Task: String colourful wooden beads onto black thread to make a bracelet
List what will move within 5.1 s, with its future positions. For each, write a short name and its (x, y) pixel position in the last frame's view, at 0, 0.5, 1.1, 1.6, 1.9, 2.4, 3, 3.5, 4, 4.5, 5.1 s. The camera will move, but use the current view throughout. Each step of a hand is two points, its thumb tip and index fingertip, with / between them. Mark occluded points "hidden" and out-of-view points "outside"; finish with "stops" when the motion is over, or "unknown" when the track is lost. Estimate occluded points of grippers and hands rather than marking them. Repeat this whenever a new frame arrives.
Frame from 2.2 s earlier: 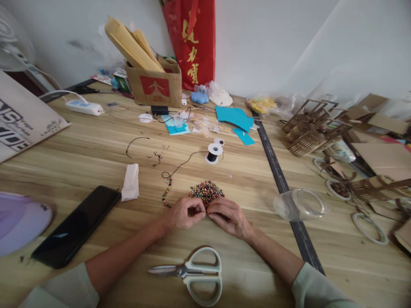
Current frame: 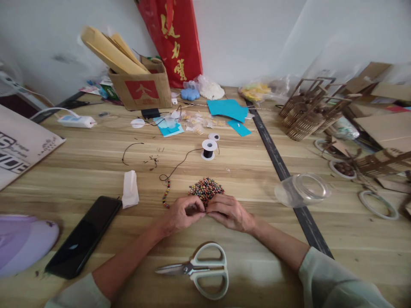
black thread strung with colourful beads: (166, 192) (166, 193) (165, 194) (165, 194) (166, 192) (166, 191) (167, 192) (166, 192) (169, 184) (169, 183) (167, 189)
left hand: (204, 214)/(202, 214) (205, 216)/(203, 215) (205, 216)/(202, 214) (203, 214)/(204, 211) (206, 216)/(206, 217) (205, 213)/(204, 218) (205, 217)/(203, 218) (200, 212)/(197, 215) (183, 210)/(180, 210) (193, 201)/(188, 203) (199, 202)/(195, 207)
right hand: (209, 215)/(206, 216) (209, 219)/(206, 219) (209, 219)/(206, 218) (211, 215)/(208, 216) (212, 216)/(208, 215) (209, 218)/(207, 214) (209, 217)/(207, 216) (220, 203)/(213, 202) (219, 200)/(215, 197) (207, 210)/(200, 210) (206, 212)/(202, 211)

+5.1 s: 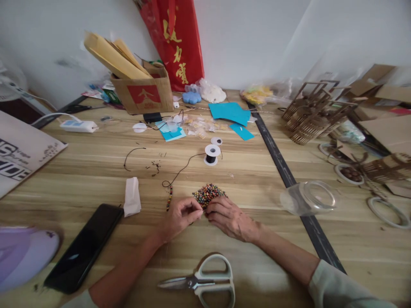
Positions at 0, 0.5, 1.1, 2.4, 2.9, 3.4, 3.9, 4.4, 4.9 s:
left hand: (203, 212)/(199, 216) (205, 217)/(205, 221) (206, 219)/(208, 223) stops

